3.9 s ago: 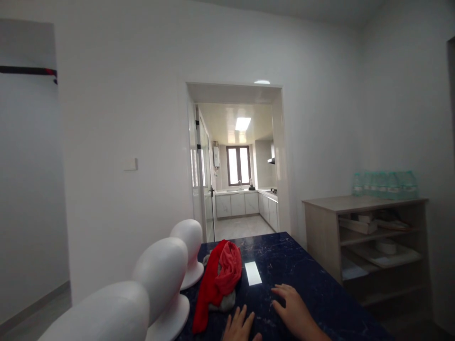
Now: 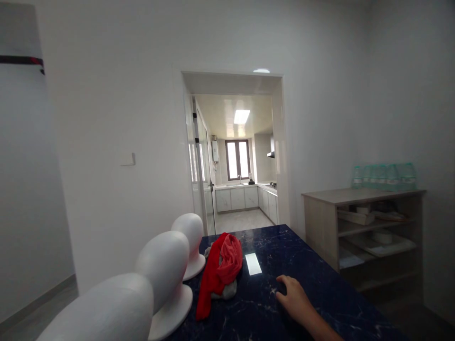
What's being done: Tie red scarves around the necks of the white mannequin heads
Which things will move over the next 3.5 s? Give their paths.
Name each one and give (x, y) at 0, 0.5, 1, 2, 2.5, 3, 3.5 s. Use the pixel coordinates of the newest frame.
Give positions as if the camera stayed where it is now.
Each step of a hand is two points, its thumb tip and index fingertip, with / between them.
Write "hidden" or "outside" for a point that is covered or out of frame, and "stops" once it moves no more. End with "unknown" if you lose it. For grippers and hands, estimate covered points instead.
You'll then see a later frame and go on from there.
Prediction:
white mannequin head: (103, 312) hidden hidden (258, 260) stops
right hand: (280, 293)/(276, 282) (277, 292)/(274, 282) (269, 281)/(270, 288) (271, 287)/(270, 271) (272, 288)/(270, 271) (273, 288)/(270, 272) (275, 296)/(269, 272)

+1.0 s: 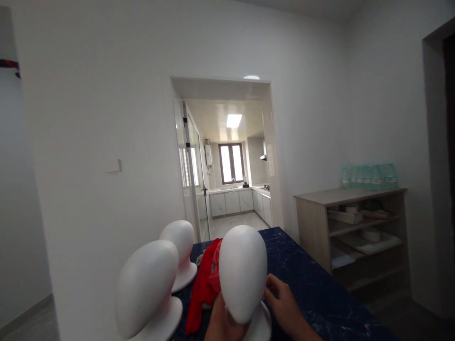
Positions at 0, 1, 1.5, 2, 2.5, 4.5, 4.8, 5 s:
right hand: (261, 287)/(262, 295) (264, 293)/(263, 277) (265, 294)/(262, 277) (266, 295)/(262, 278) (268, 303)/(261, 278) (269, 305)/(262, 274) (276, 302)/(268, 273) (275, 299)/(269, 273)

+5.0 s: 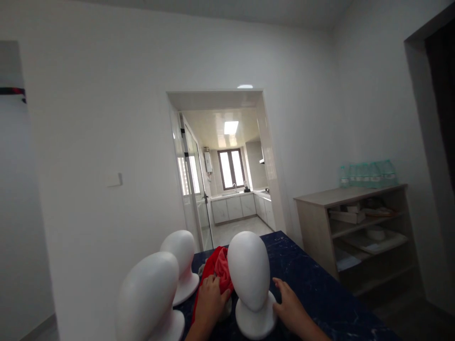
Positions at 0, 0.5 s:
left hand: (227, 291)/(222, 281) (217, 248)/(219, 249)

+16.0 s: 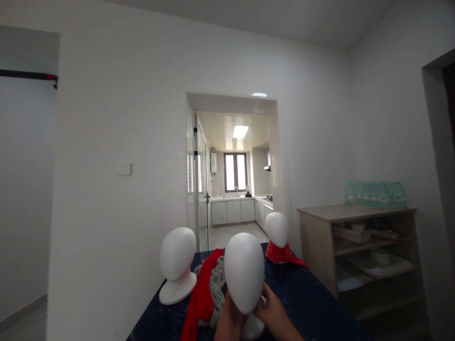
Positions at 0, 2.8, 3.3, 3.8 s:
white mannequin head: (245, 278) (243, 288) stops
bright red scarf: (202, 294) (194, 316) (213, 307) (230, 254)
right hand: (249, 308)/(250, 283) (198, 315)/(201, 323) outside (294, 272)/(301, 293)

